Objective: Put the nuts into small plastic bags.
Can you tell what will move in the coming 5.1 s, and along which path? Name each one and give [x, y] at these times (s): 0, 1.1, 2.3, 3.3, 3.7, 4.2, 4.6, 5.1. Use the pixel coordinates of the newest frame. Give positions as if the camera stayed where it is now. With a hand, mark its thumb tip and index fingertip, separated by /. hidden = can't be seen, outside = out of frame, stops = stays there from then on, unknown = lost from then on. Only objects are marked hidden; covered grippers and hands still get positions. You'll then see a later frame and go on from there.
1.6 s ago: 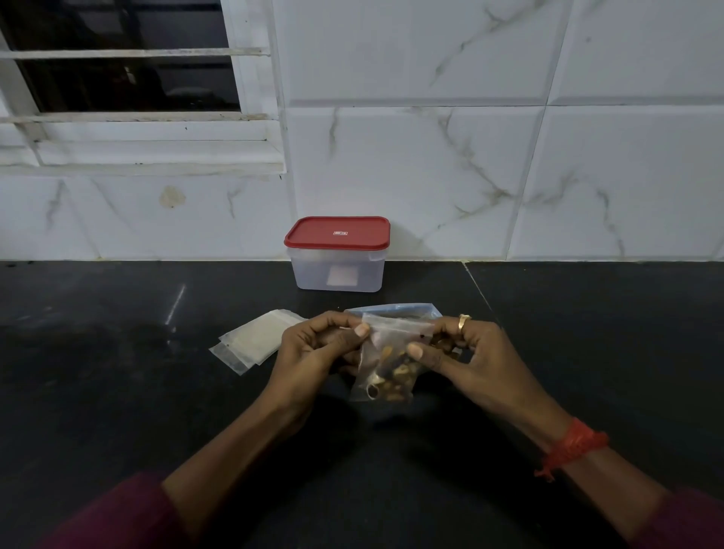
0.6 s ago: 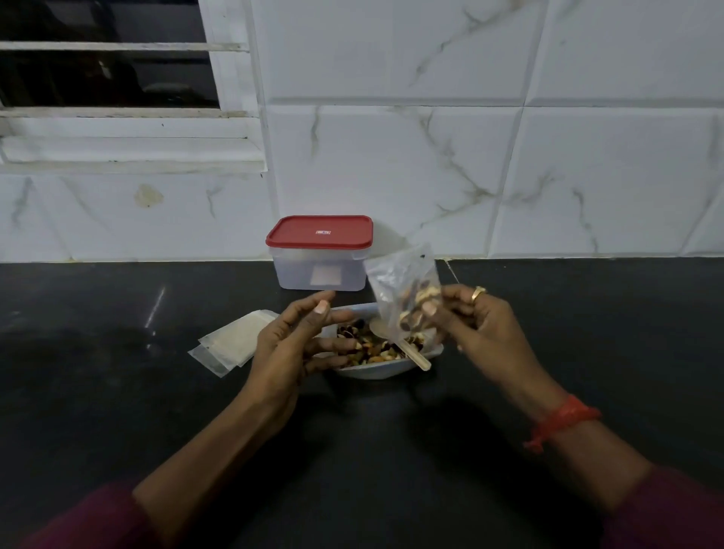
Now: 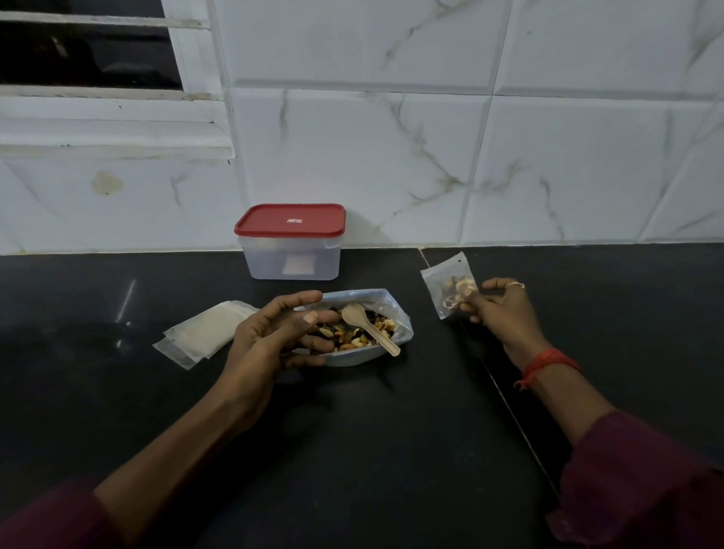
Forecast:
small clear zip bag: [212, 327] [227, 315] [287, 348] [304, 370] [312, 333] [333, 342] [332, 316] [345, 317]
left hand: [311, 320]/[321, 296] [244, 308]/[223, 292] [288, 314]/[299, 318] [312, 328]/[322, 330] [337, 334]/[323, 335] [334, 344]/[327, 354] [329, 328]/[322, 319] [305, 315]/[312, 316]
right hand: [464, 288]/[481, 285] [355, 362]/[336, 346] [344, 335]/[333, 317] [331, 368]/[339, 337] [335, 356]/[358, 334] [366, 332]/[365, 328] [377, 318]/[354, 313] [380, 326]/[374, 312]

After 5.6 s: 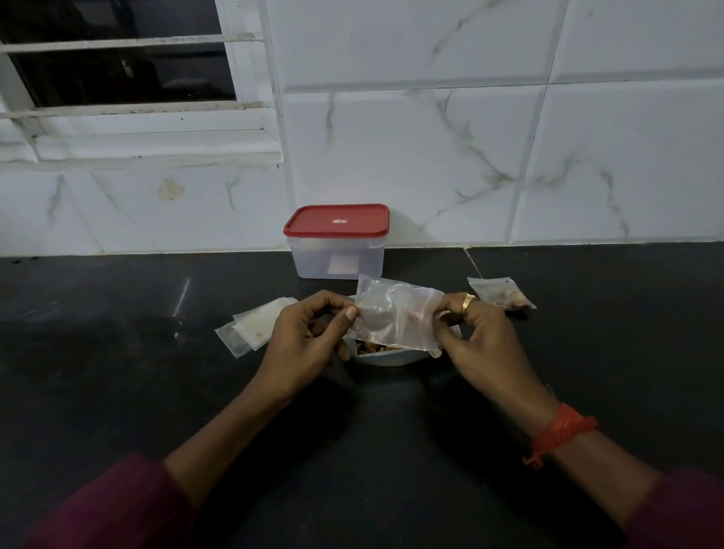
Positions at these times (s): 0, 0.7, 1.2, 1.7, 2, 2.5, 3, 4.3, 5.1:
small clear zip bag: [395, 315] [382, 337] [378, 358] [350, 330] [347, 324] stops
small wooden spoon: [402, 316] [402, 316] [402, 316] [402, 316] [430, 308] [428, 298] [411, 320] [426, 308] [421, 319]
left hand: [352, 312]/[358, 312] [405, 377]/[393, 289] [402, 391]/[402, 317] [378, 353]/[365, 291] [368, 350]/[358, 287] [363, 357]/[356, 291] [362, 340]/[343, 280] [364, 345]/[349, 291] [367, 357]/[352, 292]
right hand: [429, 322]/[417, 313] [411, 348]/[417, 355] [389, 375]/[390, 345] [418, 351]/[428, 318] [440, 313]/[436, 292] [441, 291]/[434, 282] [431, 311]/[417, 307] [443, 303]/[429, 294] [451, 303]/[430, 304]

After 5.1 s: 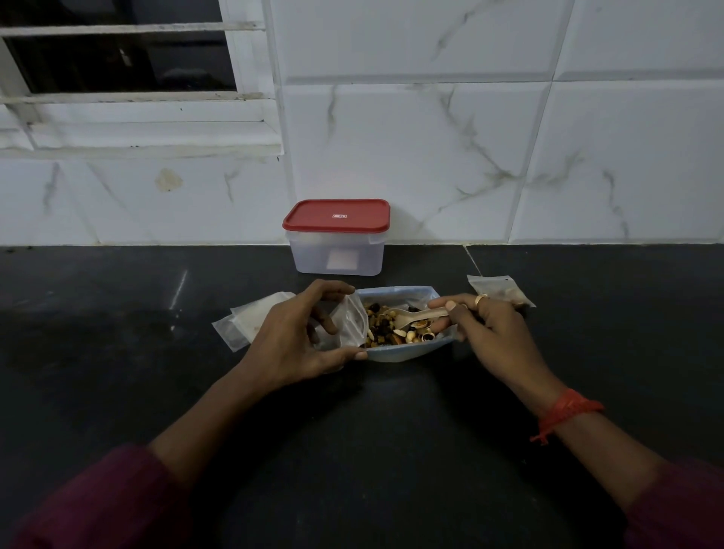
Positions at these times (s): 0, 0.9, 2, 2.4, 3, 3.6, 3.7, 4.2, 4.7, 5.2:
small wooden spoon: [423, 316] [420, 313] [396, 310] [397, 304] [418, 314] [417, 314] [420, 316] [424, 304] [426, 311] [417, 325]
left hand: [366, 353]/[352, 288] [365, 348]/[351, 285] [365, 349]/[354, 283] [362, 337]/[352, 282] [352, 325]/[341, 278] [357, 339]/[344, 279] [359, 339]/[345, 279] [358, 338]/[346, 280] [360, 341]/[350, 284] [361, 342]/[351, 285]
right hand: [450, 300]/[430, 301] [460, 302]/[437, 302] [414, 317]/[398, 301] [425, 309]/[409, 296] [435, 309]/[426, 298] [433, 313]/[424, 301] [434, 311]/[425, 299] [443, 308]/[433, 295] [447, 307]/[430, 300] [443, 322]/[424, 323]

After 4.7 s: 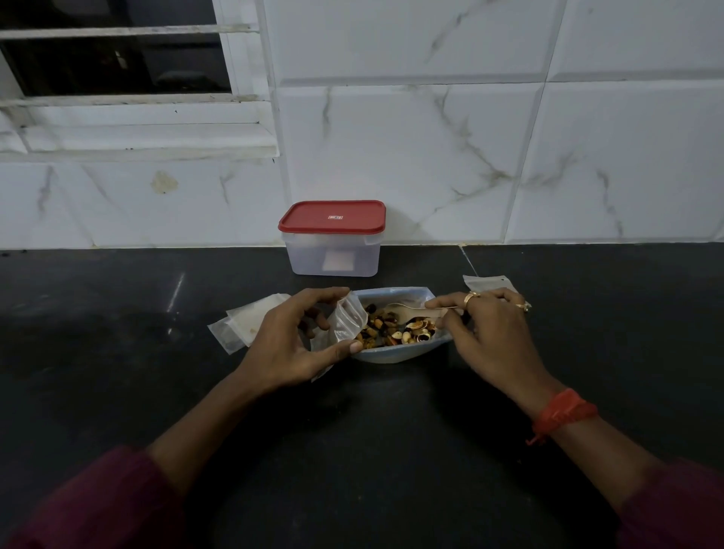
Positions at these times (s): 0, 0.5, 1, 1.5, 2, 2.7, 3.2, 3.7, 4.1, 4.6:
small clear zip bag: [338, 325] [339, 326] [339, 326] [339, 326] [327, 326] [328, 326] [324, 320] [325, 322] stops
small wooden spoon: [420, 311] [411, 325] [416, 320] [409, 301] [372, 315] [399, 329] [402, 323] [418, 304] [420, 301] [418, 314]
left hand: [355, 342]/[345, 285] [357, 343]/[346, 286] [355, 343]/[346, 287] [356, 342]/[346, 286] [355, 332]/[342, 284] [345, 348]/[343, 290] [346, 335]/[334, 282] [343, 333]/[337, 284] [346, 349]/[337, 290] [344, 347]/[339, 287]
right hand: [442, 308]/[425, 301] [439, 322]/[420, 323] [453, 308]/[432, 307] [458, 295]/[437, 289] [403, 327]/[401, 265] [418, 322]/[412, 310] [420, 321]/[416, 308] [439, 305]/[434, 291] [443, 312]/[434, 298] [434, 312]/[424, 302]

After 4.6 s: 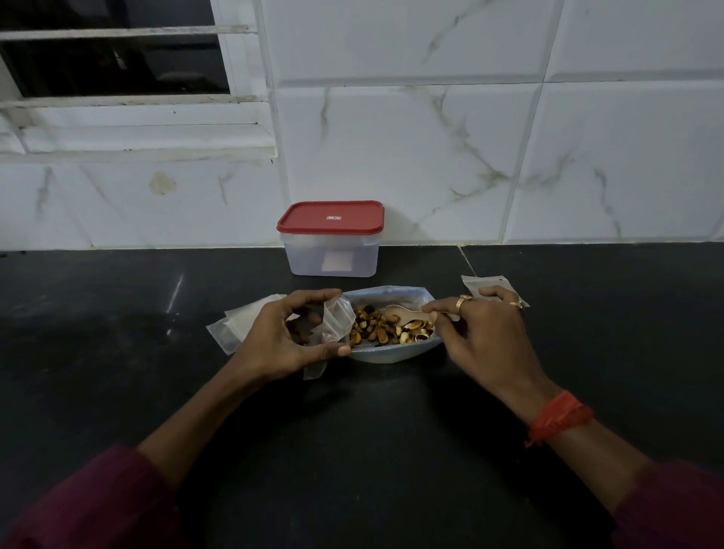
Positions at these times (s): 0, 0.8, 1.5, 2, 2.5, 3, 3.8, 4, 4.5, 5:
small clear zip bag: [325, 327] [327, 328] [328, 327] [331, 329] [324, 330] [325, 331] [314, 316] [312, 320] [329, 328] [330, 329]
small wooden spoon: [416, 315] [393, 329] [394, 327] [388, 307] [373, 322] [378, 310] [396, 279] [408, 283] [413, 310] [405, 313]
left hand: [343, 347]/[337, 287] [350, 349]/[340, 289] [345, 343]/[338, 287] [351, 341]/[340, 289] [349, 340]/[341, 294] [348, 349]/[336, 298] [327, 309]/[327, 275] [335, 315]/[316, 282] [347, 346]/[337, 289] [346, 348]/[336, 291]
right hand: [432, 313]/[422, 302] [425, 322]/[412, 317] [430, 320]/[414, 320] [425, 307]/[410, 302] [393, 333]/[379, 303] [405, 319]/[386, 295] [439, 289]/[422, 266] [443, 290]/[426, 270] [430, 313]/[418, 297] [423, 308]/[412, 298]

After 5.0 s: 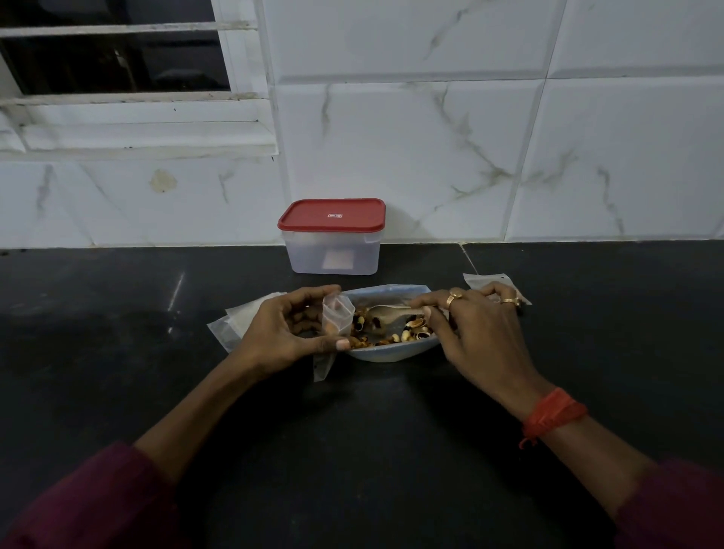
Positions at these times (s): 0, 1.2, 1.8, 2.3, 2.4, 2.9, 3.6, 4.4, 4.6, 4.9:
small clear zip bag: [331, 327] [331, 326] [332, 327] [331, 328] [331, 328] [331, 327] [333, 331] [330, 325] [339, 326] [357, 339]
small wooden spoon: [406, 311] [418, 303] [408, 319] [395, 328] [392, 328] [397, 321] [378, 309] [419, 309] [405, 323] hidden
left hand: [347, 346]/[337, 289] [341, 335]/[336, 286] [341, 336]/[336, 289] [341, 335]/[337, 290] [342, 336]/[337, 289] [342, 336]/[338, 290] [348, 337]/[342, 291] [347, 331]/[338, 283] [359, 332]/[348, 278] [384, 345]/[368, 284]
right hand: [425, 306]/[413, 296] [436, 305]/[427, 289] [429, 316]/[419, 305] [419, 323]/[407, 314] [420, 324]/[408, 316] [433, 315]/[421, 320] [405, 315]/[401, 277] [441, 299]/[434, 293] [419, 318]/[417, 306] [379, 343]/[374, 323]

